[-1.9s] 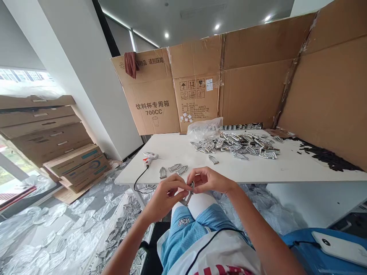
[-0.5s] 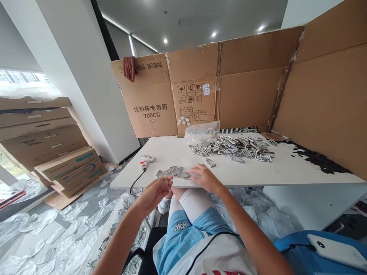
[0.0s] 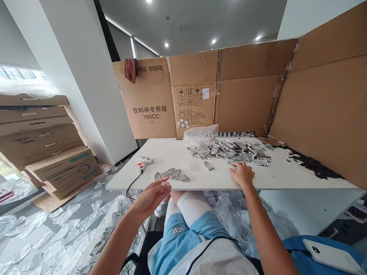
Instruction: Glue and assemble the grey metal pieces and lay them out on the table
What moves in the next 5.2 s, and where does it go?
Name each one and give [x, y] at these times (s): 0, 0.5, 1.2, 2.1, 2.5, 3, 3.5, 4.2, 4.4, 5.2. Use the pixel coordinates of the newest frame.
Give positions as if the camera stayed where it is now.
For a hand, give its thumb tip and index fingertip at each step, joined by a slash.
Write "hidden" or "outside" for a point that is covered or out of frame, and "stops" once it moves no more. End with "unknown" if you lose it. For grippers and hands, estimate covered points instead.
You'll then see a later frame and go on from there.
grey metal piece: [233, 166] [225, 163] [193, 182] [183, 188] [183, 189] [182, 189] [185, 186] [198, 178] stops
left hand: [167, 187]/[169, 178] [173, 186]/[171, 184] [176, 191]/[168, 183] [182, 190]/[170, 190] [181, 190]/[169, 191] [182, 189]/[173, 192] [179, 185]/[173, 196] [165, 184]/[167, 177] [168, 179]/[168, 178] [173, 180]/[173, 184]
right hand: [232, 168]/[233, 166] [220, 165]/[221, 163] [194, 186]/[195, 182] [184, 196]/[184, 180] [184, 198]/[181, 183] [182, 198]/[179, 179] [185, 190]/[185, 188] [214, 168]/[215, 167] [233, 166]/[234, 164] [237, 164]/[245, 158]

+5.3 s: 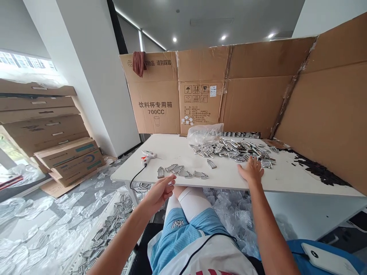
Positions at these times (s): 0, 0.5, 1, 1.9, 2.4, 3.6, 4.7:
grey metal piece: hidden [244, 164] [225, 165] [190, 177] stops
left hand: [176, 174]/[176, 179] [175, 176]/[177, 181] [173, 175]/[175, 179] [181, 179]/[179, 184] [179, 181]/[173, 189] [182, 183]/[182, 187] [181, 178]/[170, 190]
right hand: [240, 163]/[250, 157] [243, 166]/[246, 164] [221, 159]/[221, 157] [185, 183]/[181, 173] [185, 182]/[180, 175] [183, 185]/[178, 178] [180, 186]/[179, 180]

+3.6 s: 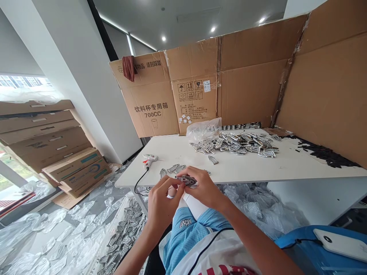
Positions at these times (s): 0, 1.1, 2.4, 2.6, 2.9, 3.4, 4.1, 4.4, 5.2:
grey metal piece: [187, 180] [187, 180] [211, 170] stops
grey metal piece: hidden hidden hidden hidden hidden [236, 157] [232, 162] [231, 158] [187, 176]
left hand: [181, 184]/[183, 188] [181, 180]/[171, 192] [173, 182]/[173, 175] [175, 184]/[174, 174] [179, 181]/[177, 172] [175, 174]/[174, 182] [180, 178]/[179, 184] [179, 178]/[182, 182] [181, 180]/[174, 189]
right hand: [183, 186]/[177, 180] [180, 188]/[178, 181] [227, 158]/[226, 160] [231, 158]/[230, 156] [232, 156]/[231, 151] [238, 159]/[237, 158] [234, 164]/[236, 164] [232, 161]/[232, 158] [193, 179]/[189, 177]

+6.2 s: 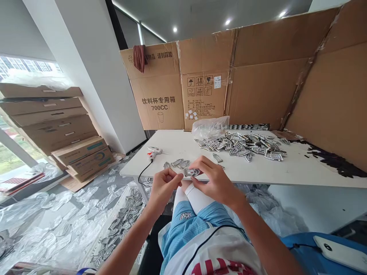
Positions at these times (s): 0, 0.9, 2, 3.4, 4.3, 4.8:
grey metal piece: [192, 173] [190, 175] [193, 172] [191, 174] [231, 163] [234, 163]
left hand: [184, 175]/[178, 183] [185, 177]/[179, 184] [187, 172]/[187, 175] [188, 174]/[182, 183] [183, 170]/[184, 165] [189, 170]/[185, 181]
right hand: [194, 178]/[188, 172] [191, 179]/[186, 177] [192, 177]/[191, 172] [188, 183]/[192, 173] [229, 164]/[234, 166] [246, 155]/[246, 154]

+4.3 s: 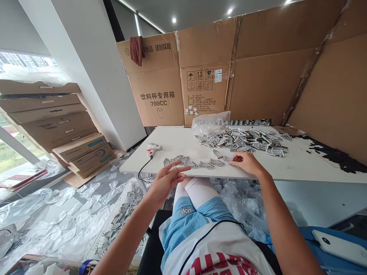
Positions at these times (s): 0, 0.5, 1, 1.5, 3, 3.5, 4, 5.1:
grey metal piece: hidden [248, 153] [247, 154] [246, 153] [196, 174] [194, 174] [195, 173] [192, 176]
left hand: [182, 166]/[183, 162] [188, 167]/[184, 177] [190, 170]/[186, 179] [190, 171]/[195, 176] [194, 177]/[189, 175] [192, 178]/[191, 179] [193, 180]/[194, 181] [194, 179]/[187, 166]
right hand: [229, 161]/[234, 162] [247, 151]/[247, 150] [246, 153]/[246, 155] [245, 153]/[246, 150] [191, 159]/[189, 167] [187, 160]/[188, 176] [189, 160]/[189, 174] [185, 162]/[183, 174]

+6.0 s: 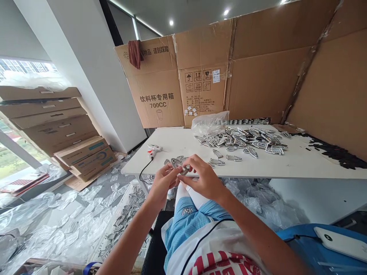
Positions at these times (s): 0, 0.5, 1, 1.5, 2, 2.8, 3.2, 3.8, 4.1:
grey metal piece: [184, 170] [198, 153] [228, 162] [230, 162] [230, 162] hidden hidden hidden hidden
grey metal piece: [252, 153] [252, 153] [251, 152] [251, 152] [252, 147] [199, 172] [200, 183] [201, 185] [199, 185]
left hand: [184, 166]/[177, 172] [180, 168]/[180, 166] [178, 170]/[176, 165] [179, 164]/[178, 164] [179, 164]/[177, 171] [193, 172]/[190, 172] [198, 184]/[196, 184] [197, 184]/[201, 187] [196, 184]/[201, 188]
right hand: [181, 176]/[183, 171] [203, 159]/[201, 158] [234, 164]/[233, 163] [248, 153]/[247, 151] [244, 148]/[247, 148] [207, 177]/[204, 169] [208, 185]/[201, 177] [208, 188]/[202, 179] [207, 188]/[201, 179]

